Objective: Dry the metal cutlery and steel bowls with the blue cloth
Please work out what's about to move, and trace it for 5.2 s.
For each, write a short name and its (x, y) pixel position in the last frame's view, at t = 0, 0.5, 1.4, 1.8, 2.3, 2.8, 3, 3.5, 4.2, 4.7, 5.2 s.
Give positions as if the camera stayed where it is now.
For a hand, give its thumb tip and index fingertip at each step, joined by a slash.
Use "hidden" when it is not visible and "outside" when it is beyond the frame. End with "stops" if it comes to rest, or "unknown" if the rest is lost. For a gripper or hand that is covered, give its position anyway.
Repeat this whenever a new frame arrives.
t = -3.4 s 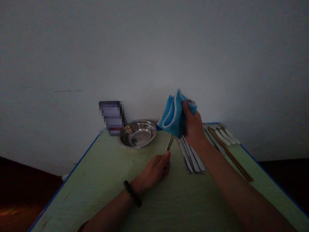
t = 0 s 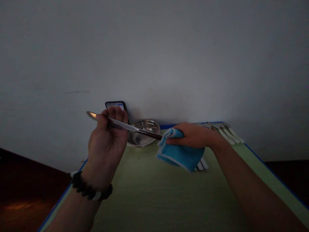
blue cloth: (180, 151) (174, 156) (186, 151) (180, 154) (186, 152) (183, 154) (183, 153) (183, 153) (175, 120) (175, 123) (179, 114)
steel table knife: (133, 129) (138, 131) (155, 130) (157, 132) (152, 130) (161, 136) (161, 135) (165, 136) (177, 127) (174, 146) (173, 143)
left hand: (99, 114)/(108, 110) (114, 118)/(121, 113) (136, 121)/(136, 122) (147, 123)/(146, 126) (127, 118)/(126, 121) (153, 129)/(151, 129) (156, 130)/(154, 130) (154, 129)/(152, 131) (175, 149)/(181, 156) (176, 150)/(181, 166) (175, 149)/(174, 163)
right hand: (167, 143)/(172, 144) (162, 149)/(169, 153) (174, 143)/(175, 143) (167, 145)/(173, 147) (176, 145)/(177, 145) (170, 147)/(175, 149) (169, 144)/(174, 147) (169, 146)/(175, 148) (177, 107)/(179, 117) (177, 110)/(176, 115) (184, 103)/(179, 109)

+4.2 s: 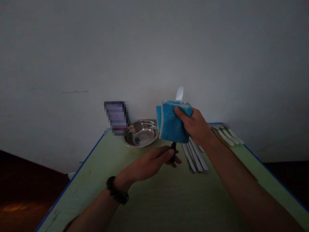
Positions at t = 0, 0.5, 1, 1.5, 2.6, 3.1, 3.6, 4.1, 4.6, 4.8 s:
blue cloth: (173, 121) (173, 123) (178, 115) (172, 114) (173, 122) (215, 97) (210, 137) (214, 145) stops
steel table knife: (176, 128) (173, 147) (172, 145) (168, 142) (172, 146) (170, 155) (180, 139) (184, 143) (188, 143) (188, 145)
left hand: (173, 151)/(179, 157) (175, 152)/(179, 168) (173, 150)/(172, 164) (169, 148)/(170, 161) (173, 149)/(173, 164) (174, 149)/(178, 154) (187, 139)/(185, 143) (190, 142)/(185, 148) (193, 140)/(185, 149) (193, 140)/(185, 151)
right hand: (176, 107)/(178, 118) (175, 111)/(174, 116) (182, 104)/(178, 110) (175, 109)/(175, 122) (179, 111)/(174, 121) (226, 92)/(215, 94) (217, 127)/(208, 130) (220, 135)/(213, 143) (217, 134)/(212, 145) (216, 134)/(212, 146)

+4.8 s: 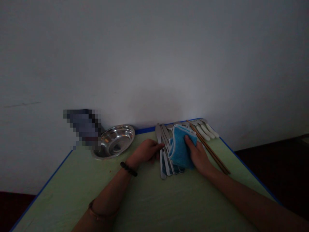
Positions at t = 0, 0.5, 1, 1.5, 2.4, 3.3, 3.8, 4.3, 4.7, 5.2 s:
blue cloth: (182, 146) (182, 147) (181, 148) (181, 148) (181, 147) (182, 147) (181, 148) (181, 147) (178, 147) (147, 132)
steel table knife: (161, 150) (160, 149) (160, 149) (161, 148) (161, 148) (161, 148) (162, 149) (163, 149) (158, 158) (158, 158)
left hand: (166, 143)/(159, 156) (165, 142)/(161, 156) (165, 142)/(160, 156) (164, 140)/(159, 155) (164, 139)/(159, 153) (165, 143)/(163, 155) (167, 145)/(163, 156) (167, 145)/(162, 155) (149, 148)/(148, 148) (106, 159)/(112, 161)
right hand: (186, 136)/(184, 148) (185, 136)/(183, 147) (184, 137)/(183, 148) (185, 137)/(183, 148) (184, 137)/(185, 149) (184, 137)/(185, 149) (184, 137)/(187, 149) (184, 137)/(183, 148) (183, 136)/(180, 141) (150, 120)/(146, 121)

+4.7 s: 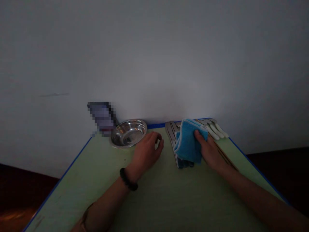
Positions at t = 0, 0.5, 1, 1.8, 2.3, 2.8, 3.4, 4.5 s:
blue cloth: (190, 141) (161, 126) (159, 125) (162, 111) (162, 119) (161, 127) (169, 136) (166, 138)
steel bowl: (129, 133) (126, 134) (123, 139) (128, 118) (131, 123) (145, 132) (153, 145) (154, 151)
left hand: (163, 141)/(161, 140) (124, 147)/(128, 149) (136, 156)/(130, 148) (112, 138)/(123, 139) (121, 143)/(132, 144) (136, 137)/(126, 117) (133, 139)/(138, 137) (149, 124)/(149, 130)
right hand: (195, 131)/(192, 136) (165, 115)/(160, 116) (161, 114)/(158, 117) (172, 100)/(159, 104) unknown

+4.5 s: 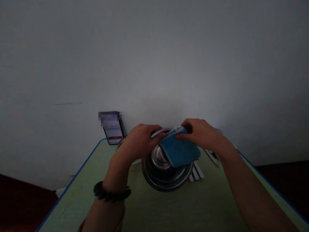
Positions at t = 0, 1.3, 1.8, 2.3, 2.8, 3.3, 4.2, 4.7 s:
blue cloth: (180, 147) (176, 128) (168, 131) (174, 147) (178, 132) (174, 139) (177, 124) (173, 133)
steel bowl: (168, 160) hidden (156, 162) (162, 163) (159, 131) (167, 154) (161, 129) (164, 149)
right hand: (176, 136)/(179, 130) (184, 117)/(189, 128) (172, 136)/(167, 142) (166, 137)/(171, 131) (173, 123)/(178, 126) (168, 132)/(167, 127) (174, 121)/(179, 126) (168, 131)/(172, 134)

